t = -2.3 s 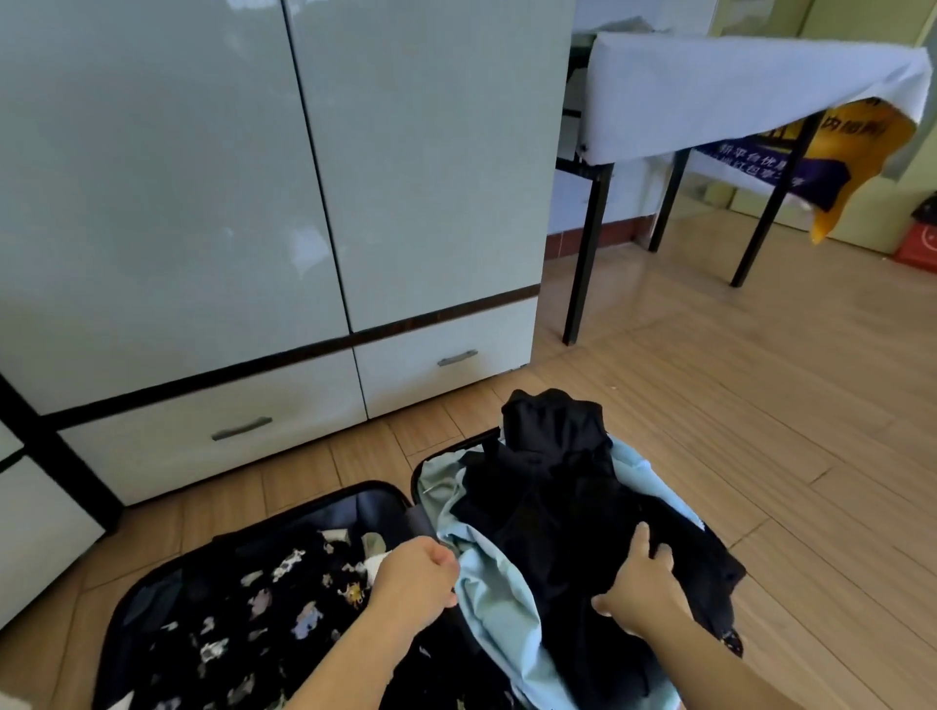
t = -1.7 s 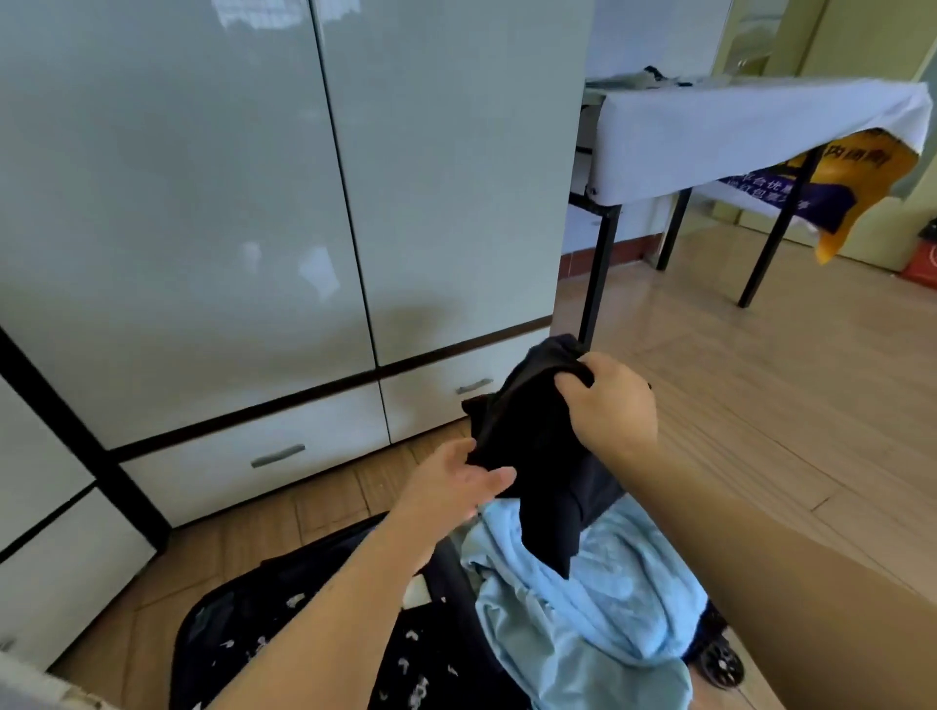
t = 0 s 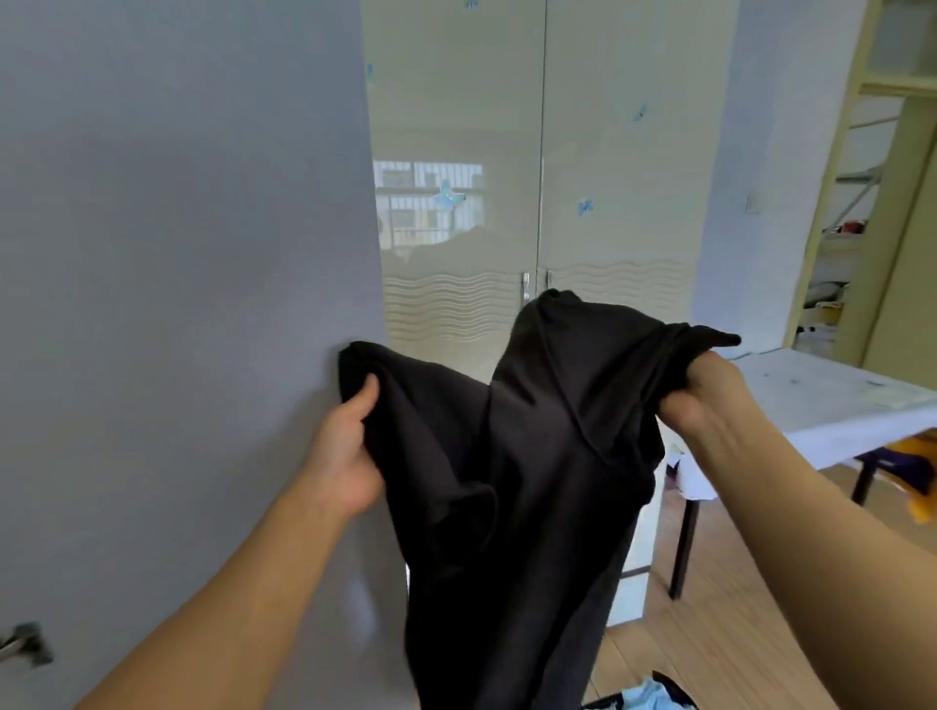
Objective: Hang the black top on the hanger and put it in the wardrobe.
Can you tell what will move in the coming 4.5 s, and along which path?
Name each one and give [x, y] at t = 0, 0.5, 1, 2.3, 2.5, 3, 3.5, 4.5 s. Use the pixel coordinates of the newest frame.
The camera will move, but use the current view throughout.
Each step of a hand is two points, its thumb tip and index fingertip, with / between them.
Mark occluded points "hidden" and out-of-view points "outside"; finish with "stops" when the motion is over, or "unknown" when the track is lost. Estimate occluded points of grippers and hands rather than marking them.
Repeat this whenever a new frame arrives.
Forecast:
black collared top: [520, 498] [513, 581] [455, 565] [553, 591] [536, 598] [533, 601] [557, 637] [583, 608]
left hand: [388, 372]/[424, 386] [280, 307]/[301, 334] [411, 278]/[422, 295] [526, 408]/[549, 371] [587, 358]/[594, 361] [482, 551]/[481, 552] [541, 431]/[549, 451] [512, 522]/[523, 515]
right hand: [664, 349]/[650, 334] [647, 317]/[623, 327] [493, 439]/[482, 420] [584, 491]/[563, 495] [559, 477]/[555, 491] [550, 413]/[547, 408] [530, 574]/[517, 540] [626, 454]/[647, 453]

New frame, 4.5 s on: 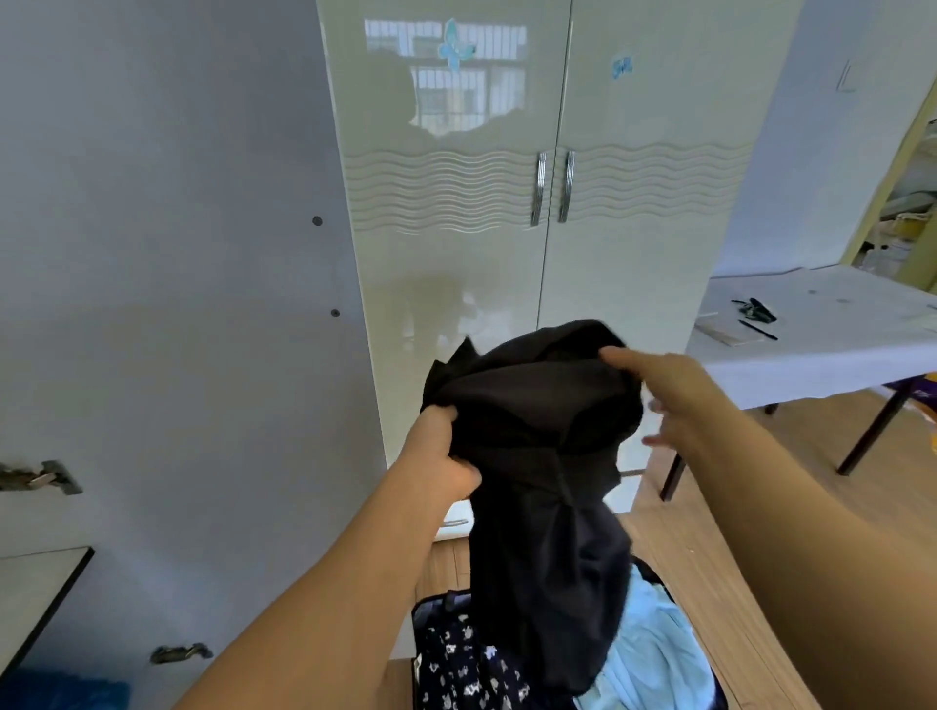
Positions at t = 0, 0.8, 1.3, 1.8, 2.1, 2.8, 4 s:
black collared top: [539, 490] [524, 439] [487, 470] [510, 420] [513, 455] [504, 514] [506, 495]
left hand: [475, 408]/[489, 402] [455, 454]/[463, 449] [459, 360]/[484, 365] [476, 454]/[475, 417] [423, 360]/[456, 356] [445, 456]/[466, 439] [414, 378]/[422, 388]
right hand: [603, 348]/[632, 352] [587, 339]/[606, 331] [487, 422]/[501, 368] [541, 326]/[528, 331] [591, 378]/[585, 372] [533, 355]/[529, 355] [637, 288]/[661, 296]

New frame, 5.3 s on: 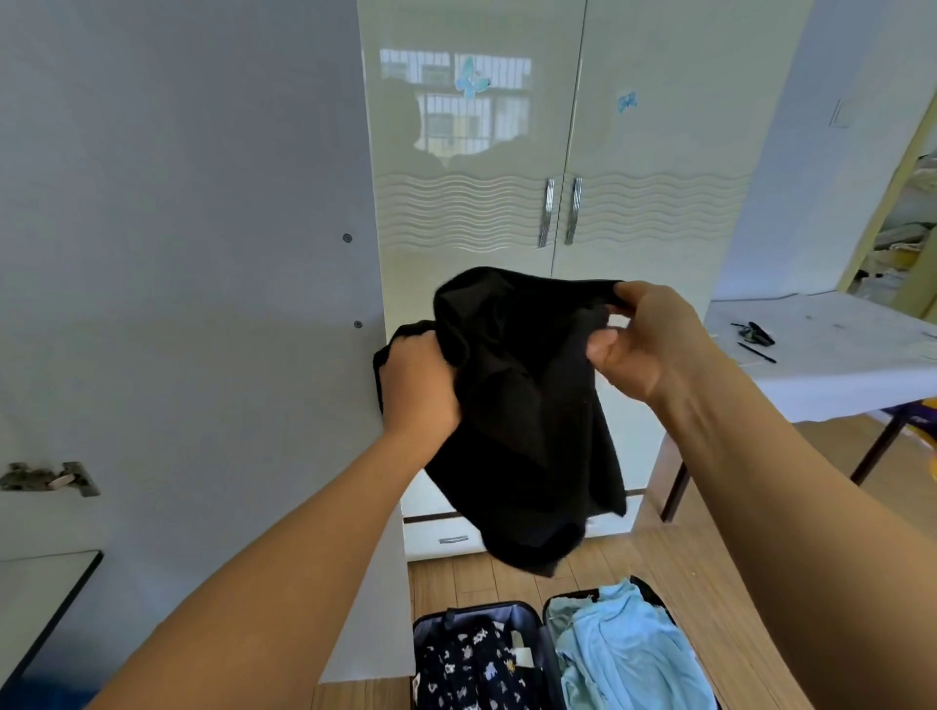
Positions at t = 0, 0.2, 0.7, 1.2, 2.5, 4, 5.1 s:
black collared top: [515, 410] [495, 455] [594, 501] [553, 485] [504, 482] [571, 502] [599, 239]
left hand: [430, 356]/[444, 370] [447, 353]/[447, 341] [489, 470]/[486, 477] [537, 426]/[557, 444] [513, 279]/[532, 290] [531, 455]/[480, 380] [432, 7]/outside
right hand: [603, 297]/[598, 295] [567, 287]/[549, 293] [584, 268]/[588, 284] [546, 259]/[515, 271] [482, 414]/[467, 414] [600, 282]/[577, 288] [832, 131]/[847, 33]

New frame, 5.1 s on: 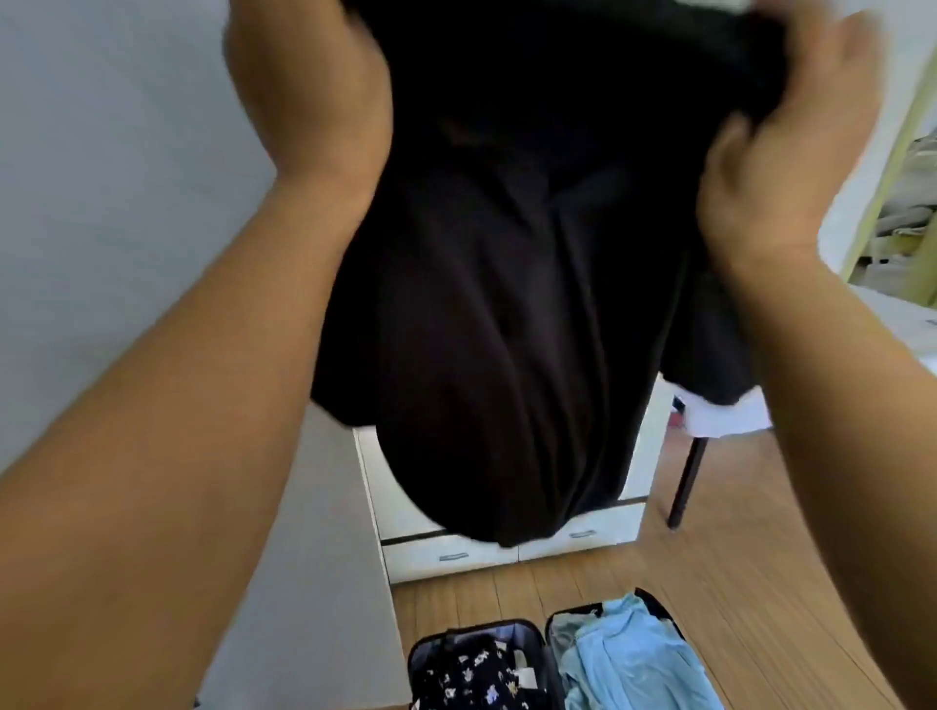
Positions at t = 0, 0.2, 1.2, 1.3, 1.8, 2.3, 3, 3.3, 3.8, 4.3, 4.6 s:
black collared top: [527, 263] [515, 529] [499, 487] [488, 473] [383, 466] [31, 394] outside outside outside outside outside
left hand: [321, 40]/[332, 21] [416, 434]/[412, 454] [398, 350]/[408, 341] [400, 350]/[407, 349] [251, 273]/[253, 278] outside unknown
right hand: [754, 141]/[761, 37] [635, 405]/[633, 417] [570, 329]/[565, 344] [579, 287]/[570, 310] [456, 275]/[441, 292] [140, 243]/[79, 230] outside unknown

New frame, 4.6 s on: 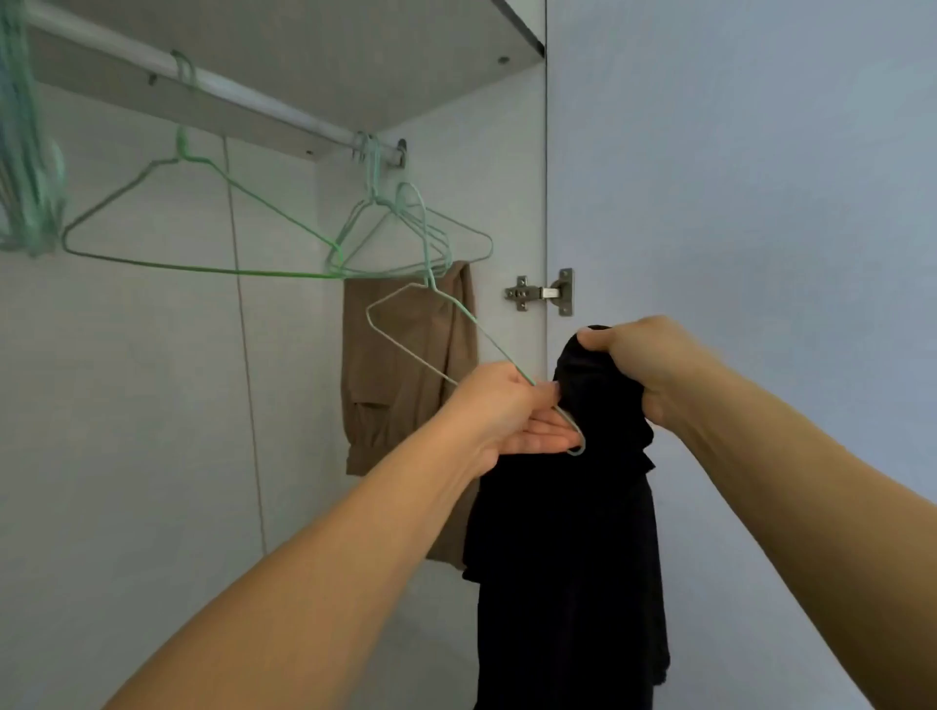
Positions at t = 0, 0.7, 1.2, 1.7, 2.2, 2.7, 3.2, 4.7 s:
black collared top: [574, 534] [576, 454] [478, 413] [485, 433] [523, 416] [507, 412] [494, 420] [477, 432]
pale green wire hanger: [447, 344] [332, 165] [240, 163] [236, 212] [236, 212] [236, 212] [236, 212] hidden
bright green wire hanger: [198, 227] [198, 227] [198, 227] [198, 227] [198, 227] [198, 227] [198, 227] [224, 218]
pair of pale green wire hangers: [381, 242] [381, 242] [381, 242] [381, 242] [381, 242] [373, 241] [358, 233] [248, 216]
left hand: [563, 391]/[560, 405] [413, 176]/[421, 186] [318, 177]/[325, 185] [393, 193]/[414, 172] [463, 253]/[422, 269] [434, 246]/[429, 270] [433, 258]/[414, 262] [325, 245]/[327, 248]
right hand: [575, 337]/[582, 347] [539, 272]/[544, 286] [480, 246]/[488, 261] [475, 256]/[483, 268] [509, 263]/[518, 275] [492, 270]/[502, 282] [483, 266]/[488, 276] [463, 263]/[468, 277]

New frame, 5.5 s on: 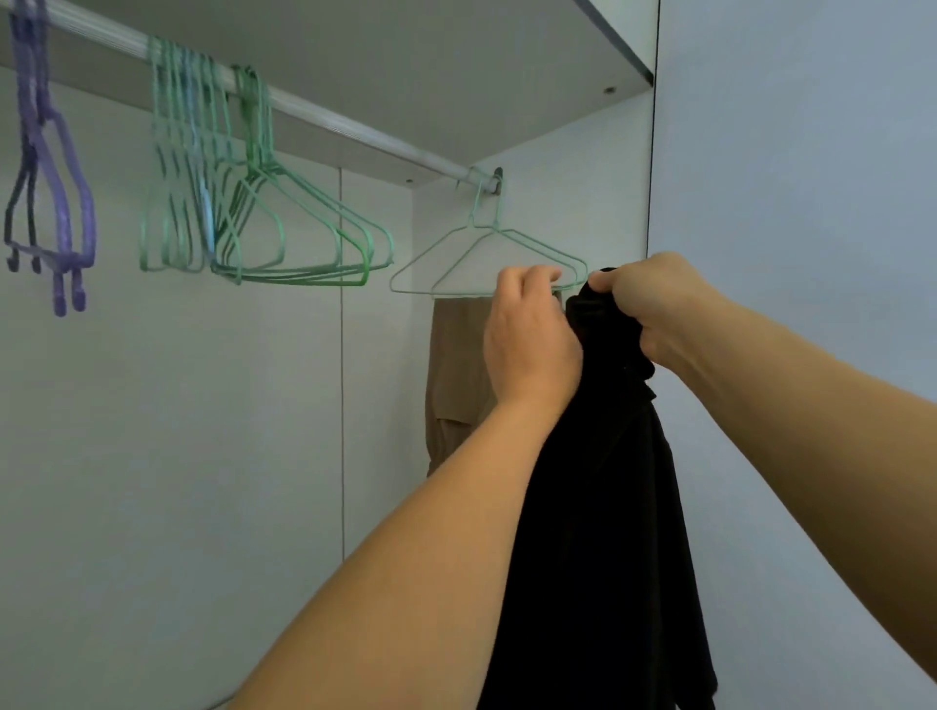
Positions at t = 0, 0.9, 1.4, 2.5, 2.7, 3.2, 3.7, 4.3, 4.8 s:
black collared top: [603, 512] [626, 412] [604, 463] outside outside outside outside outside outside
pale green wire hanger: [476, 263] [491, 263] [462, 297] outside outside outside outside outside outside
left hand: [542, 301]/[551, 266] [561, 265]/[565, 261] [577, 320]/[581, 318] outside [789, 559]/[798, 559] [749, 476]/[776, 460] [681, 439]/[684, 429] [877, 499]/[875, 495] [882, 470]/[856, 471]
right hand: [586, 283]/[588, 290] [619, 279]/[624, 294] [607, 301]/[610, 307] outside outside outside outside outside outside

